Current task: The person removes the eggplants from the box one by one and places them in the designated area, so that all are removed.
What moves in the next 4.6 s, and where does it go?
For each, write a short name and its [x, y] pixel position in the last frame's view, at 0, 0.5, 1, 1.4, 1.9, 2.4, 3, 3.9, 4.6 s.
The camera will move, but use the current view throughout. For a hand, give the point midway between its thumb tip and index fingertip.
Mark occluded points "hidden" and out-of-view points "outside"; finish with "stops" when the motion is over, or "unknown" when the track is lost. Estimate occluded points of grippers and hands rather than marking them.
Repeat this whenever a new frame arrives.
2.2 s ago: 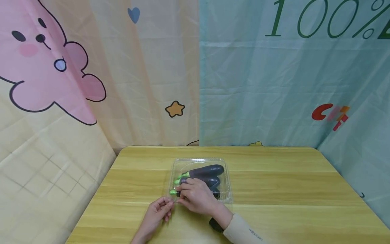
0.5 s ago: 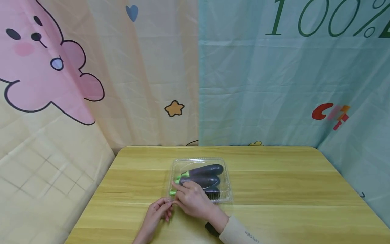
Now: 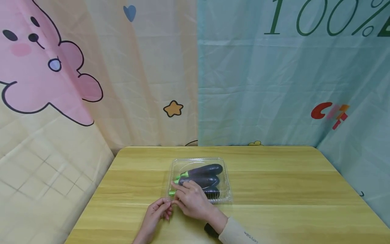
right hand: [173, 202] [172, 201] [173, 202] [173, 202] [173, 203] [174, 204] [181, 205] [197, 205] [208, 204]

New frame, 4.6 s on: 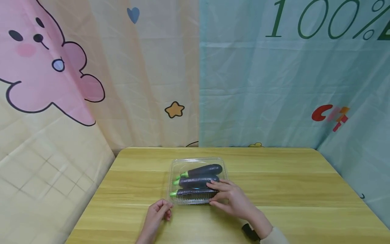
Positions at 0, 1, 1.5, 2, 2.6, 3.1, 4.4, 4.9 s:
left hand: [170, 208] [200, 205] [210, 204] [209, 204] [209, 204] [208, 204] [215, 202] [215, 202]
right hand: [209, 205] [209, 204] [209, 204] [213, 204] [218, 205] [219, 202] stops

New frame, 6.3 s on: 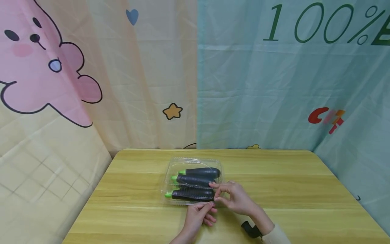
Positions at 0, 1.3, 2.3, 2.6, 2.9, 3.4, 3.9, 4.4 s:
left hand: [213, 206] [173, 207] [163, 201] stops
right hand: [214, 203] [215, 204] [215, 203] [215, 196] [219, 182] [221, 169] [217, 164] [218, 164]

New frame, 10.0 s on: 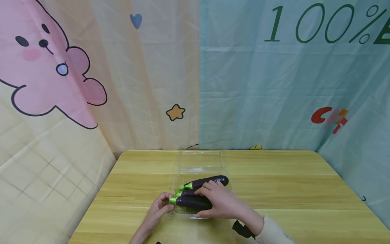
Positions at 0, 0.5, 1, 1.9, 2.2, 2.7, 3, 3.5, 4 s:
purple eggplant with green stem: [197, 203] [197, 203] [197, 204] [198, 204] [197, 202] [197, 200] [197, 199] [198, 197] [198, 192]
right hand: [194, 206] [195, 207] [196, 209] [196, 207] [197, 206] [196, 203] [196, 202] [196, 200] [197, 196]

